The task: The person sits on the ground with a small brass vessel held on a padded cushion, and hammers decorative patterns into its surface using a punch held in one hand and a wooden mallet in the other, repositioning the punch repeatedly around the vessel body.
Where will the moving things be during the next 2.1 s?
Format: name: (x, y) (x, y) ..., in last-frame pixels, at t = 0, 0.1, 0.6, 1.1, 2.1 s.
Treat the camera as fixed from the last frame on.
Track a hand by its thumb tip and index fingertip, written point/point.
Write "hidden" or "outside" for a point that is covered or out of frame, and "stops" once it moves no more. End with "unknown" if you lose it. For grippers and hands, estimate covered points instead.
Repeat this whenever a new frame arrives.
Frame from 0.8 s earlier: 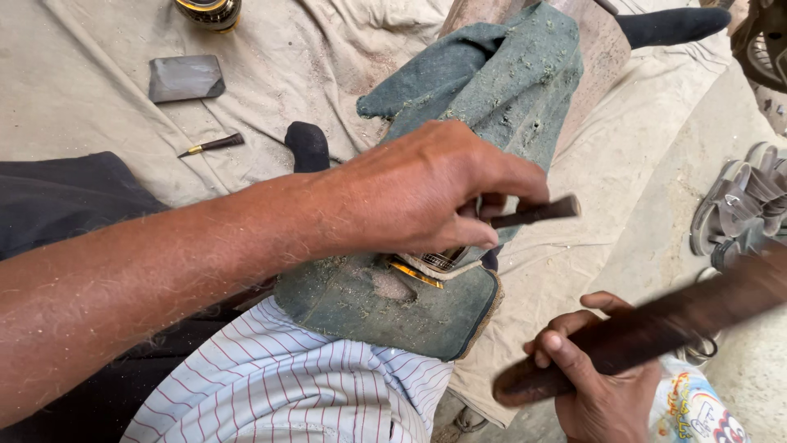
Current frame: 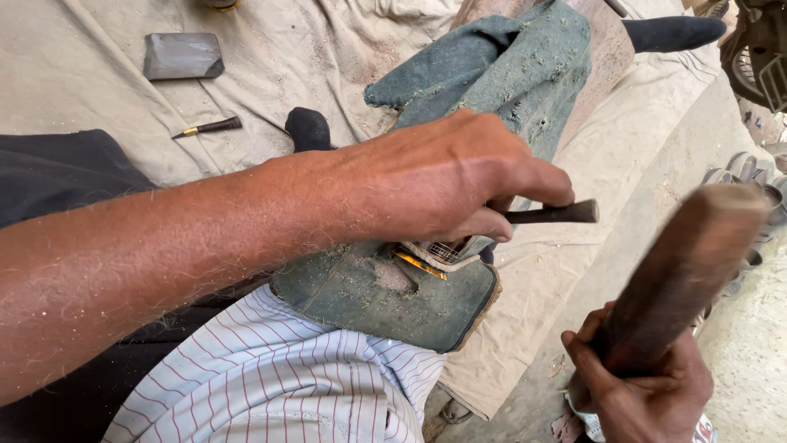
dark metal punch: (544, 215) (547, 216) (514, 176) (547, 222) (511, 182)
dark wooden mallet stick: (668, 293) (684, 321) (662, 191) (656, 275) (720, 138)
left hand: (512, 247)/(572, 194) (512, 251)/(575, 198) (500, 217)/(523, 161) (523, 223)/(548, 210) (501, 226)/(513, 163)
right hand: (573, 337)/(609, 319) (582, 326)/(623, 312) (663, 259)/(686, 227) (612, 326)/(638, 314) (681, 250)/(692, 228)

